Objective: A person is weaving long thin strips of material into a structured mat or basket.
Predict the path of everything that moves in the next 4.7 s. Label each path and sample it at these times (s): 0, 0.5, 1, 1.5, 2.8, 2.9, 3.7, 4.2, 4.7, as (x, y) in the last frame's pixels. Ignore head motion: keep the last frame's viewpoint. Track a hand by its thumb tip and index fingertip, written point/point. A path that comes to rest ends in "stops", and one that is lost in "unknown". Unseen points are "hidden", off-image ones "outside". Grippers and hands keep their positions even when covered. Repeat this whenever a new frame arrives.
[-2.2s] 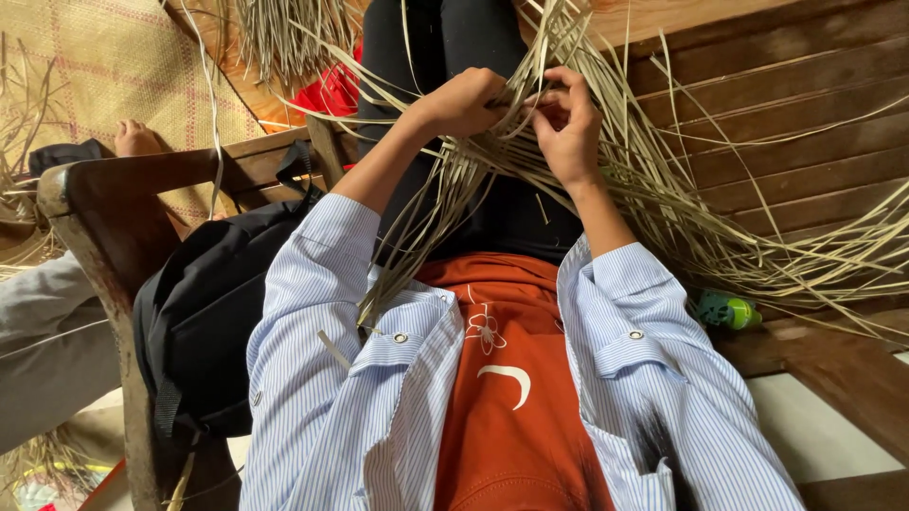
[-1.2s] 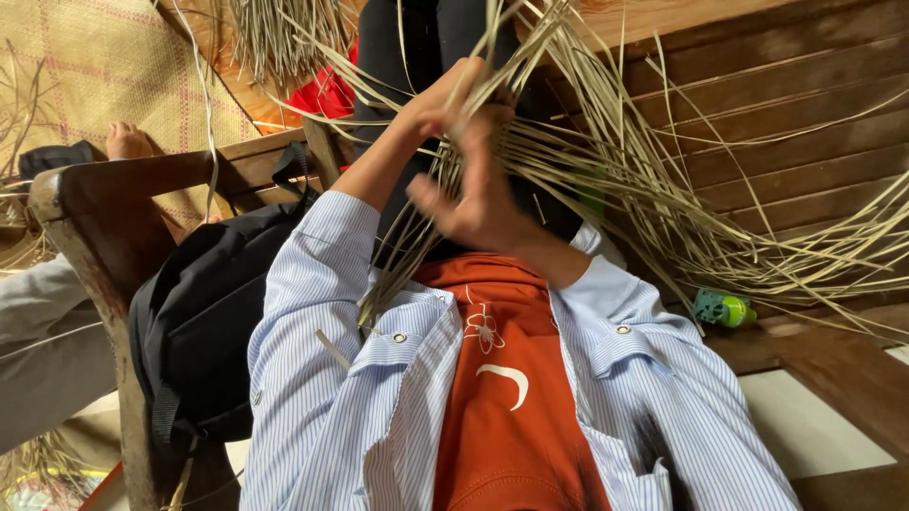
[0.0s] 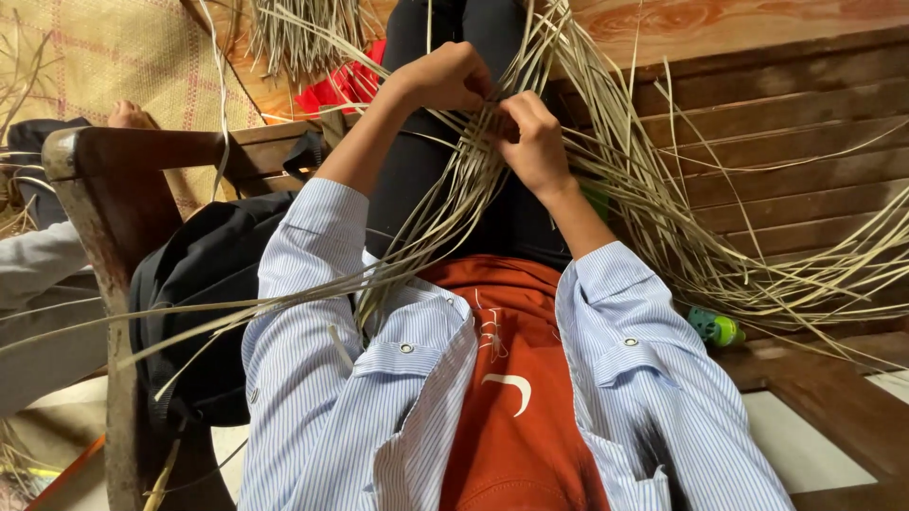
weaving of dried straw strips: (490, 128) (487, 125) (495, 123) (498, 123) (508, 124) (511, 125) (511, 129) stops
left hand: (477, 102)/(490, 97) (480, 96)/(487, 98) (485, 85)/(497, 88) (490, 99)/(499, 89) (510, 100)/(512, 96) (505, 99)/(514, 95) (492, 99)/(506, 101) (502, 104)/(506, 103) (503, 101)/(494, 106)
right hand: (487, 128)/(498, 110) (488, 116)/(493, 113) (513, 95)/(512, 92) (509, 84)/(522, 71) (525, 81)/(528, 82) (523, 80)/(532, 84) (534, 79)/(530, 75) (525, 90)/(538, 85) (519, 128)/(502, 108)

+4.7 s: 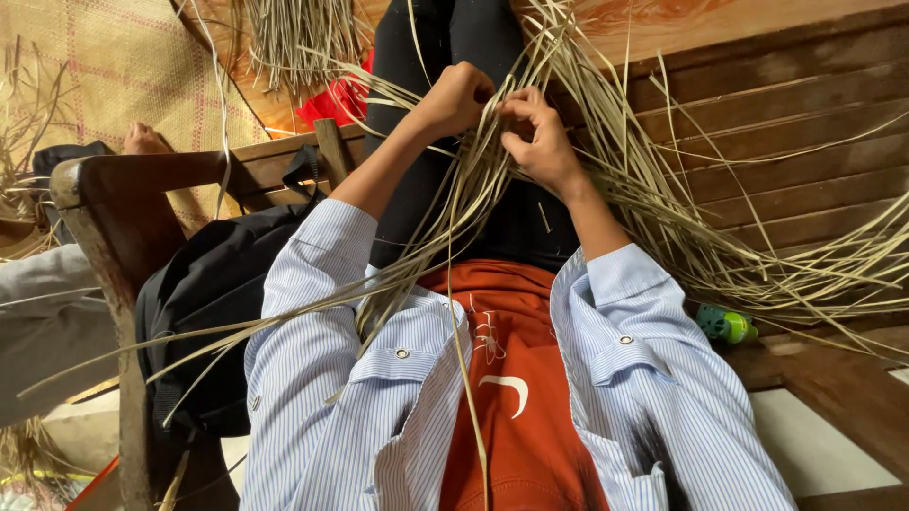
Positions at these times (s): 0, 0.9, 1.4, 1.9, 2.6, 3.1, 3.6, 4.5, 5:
weaving of dried straw strips: (494, 136) (498, 140) (502, 136) (497, 137) (501, 126) (497, 124) (492, 131) (493, 117) (496, 117)
left hand: (491, 105)/(482, 111) (519, 122)/(501, 96) (519, 148)/(496, 55) (535, 266)/(517, 243) (468, 183)/(478, 188) (460, 136)/(447, 145) (458, 137)/(465, 119) (478, 100)/(470, 110) (484, 100)/(484, 94)
right hand: (505, 134)/(486, 114) (531, 100)/(514, 99) (509, 89)/(497, 35) outside/(533, 9) (499, 55)/(504, 53) (479, 94)/(479, 86) (535, 138)/(489, 103) (465, 86)/(463, 75) (492, 80)/(488, 77)

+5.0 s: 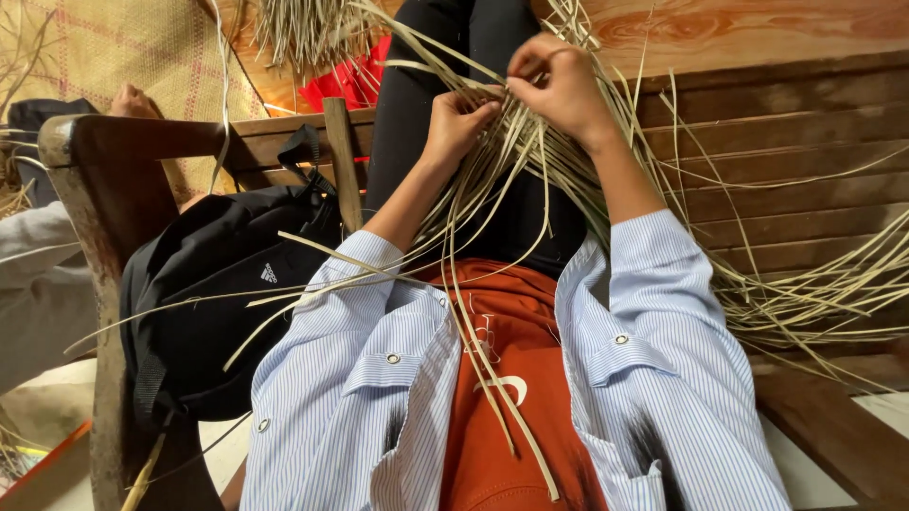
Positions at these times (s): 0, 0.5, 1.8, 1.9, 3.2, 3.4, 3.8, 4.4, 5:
weaving of dried straw strips: (513, 121) (513, 119) (512, 118) (512, 117) (514, 114) (512, 118) (529, 120) stops
left hand: (501, 102)/(502, 96) (514, 85)/(510, 93) (516, 88)/(510, 94) (515, 87)/(510, 94) (512, 102)/(509, 103) (501, 84)/(513, 93) (520, 84)/(515, 92) (525, 84)/(523, 86) (521, 84)/(519, 85)
right hand: (514, 84)/(511, 80) (531, 110)/(537, 108) (527, 162)/(503, 118) (524, 162)/(500, 122) (504, 156)/(498, 58) (547, 170)/(488, 118) (606, 220)/(569, 182) (673, 274)/(690, 324) (560, 136)/(559, 127)

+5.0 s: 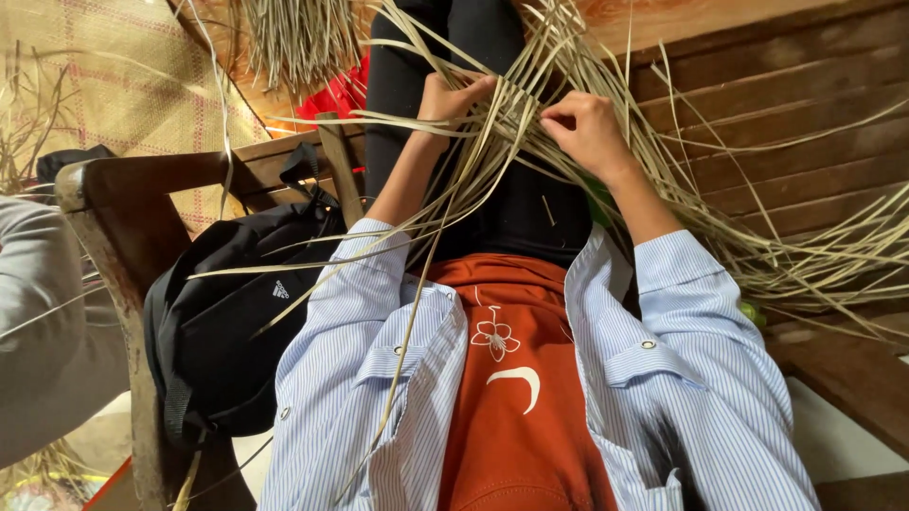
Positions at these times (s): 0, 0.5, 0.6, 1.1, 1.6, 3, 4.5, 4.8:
weaving of dried straw strips: (511, 111) (514, 113) (512, 113) (500, 122) (495, 125) (522, 101) stops
left hand: (496, 78)/(496, 80) (498, 79)/(497, 80) (497, 79)/(496, 82) (413, 54)/(397, 57) (398, 356)/(407, 329) (534, 130)/(539, 117) (538, 130)/(530, 127) (535, 136)/(530, 125)
right hand: (543, 125)/(541, 117) (543, 125)/(545, 99) (526, 134)/(522, 89) (484, 158)/(460, 144) (472, 161)/(459, 146) (568, 146)/(578, 148) (569, 138)/(565, 134) (570, 130)/(568, 124)

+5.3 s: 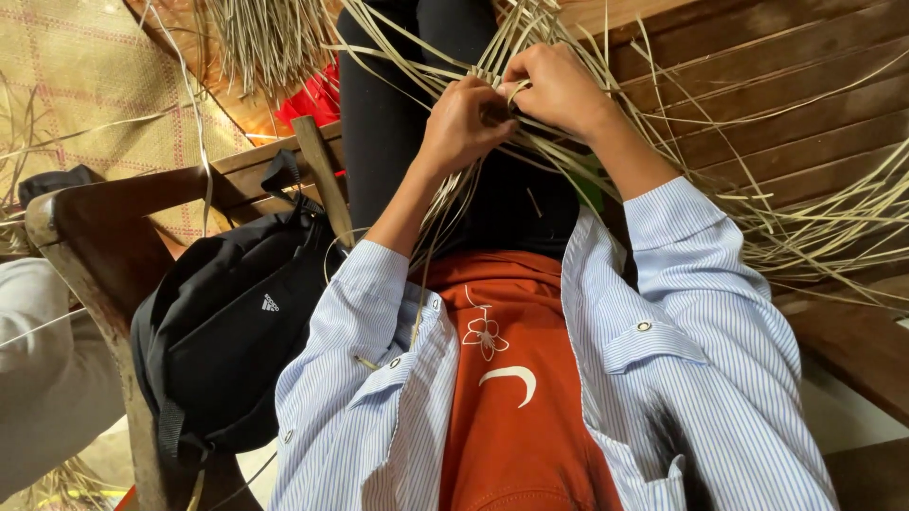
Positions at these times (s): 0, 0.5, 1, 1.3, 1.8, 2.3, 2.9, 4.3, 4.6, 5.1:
weaving of dried straw strips: (493, 95) (497, 94) (496, 94) (501, 93) (498, 93) (498, 97) (486, 101) (483, 109) (476, 110) (472, 112)
left hand: (516, 124)/(501, 115) (497, 102)/(499, 102) (500, 101)/(498, 107) (503, 99)/(493, 105) (500, 96)/(496, 99) (496, 94)/(498, 100) (495, 142)/(468, 80) (493, 117)/(480, 91) (469, 107)/(470, 98) (4, 158)/(49, 127)
right hand: (500, 90)/(502, 93) (533, 77)/(540, 76) (514, 73)/(517, 74) (512, 104)/(519, 82) (508, 105)/(514, 75) (517, 118)/(512, 67) (499, 117)/(498, 104) (485, 117)/(486, 114) (480, 119)/(482, 111) (482, 121)/(487, 118)

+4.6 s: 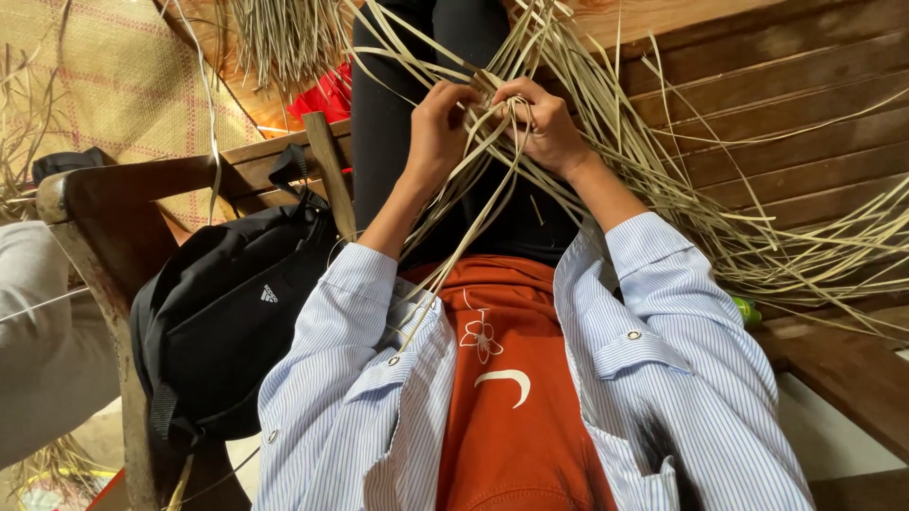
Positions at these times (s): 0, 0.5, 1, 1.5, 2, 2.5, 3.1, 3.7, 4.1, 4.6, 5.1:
weaving of dried straw strips: (486, 111) (481, 113) (498, 108) (496, 102) (492, 97) (485, 98) (472, 118) stops
left hand: (479, 108)/(480, 99) (22, 129)/(67, 103) (516, 127)/(528, 86) (499, 147)/(508, 100) (502, 150)/(503, 99) (482, 159)/(504, 107) (458, 197)/(430, 140) (449, 121)/(451, 130) (454, 118)/(454, 134) (460, 129)/(439, 147) (456, 127)/(432, 147)
right hand: (489, 120)/(491, 112) (492, 122)/(496, 120) (483, 191)/(463, 155) (529, 76)/(532, 79) (498, 67)/(502, 68) (486, 55)/(534, 63) (455, 118)/(470, 61) (471, 148)/(471, 66) (478, 143)/(468, 73) (477, 144)/(468, 76) (486, 138)/(467, 79)

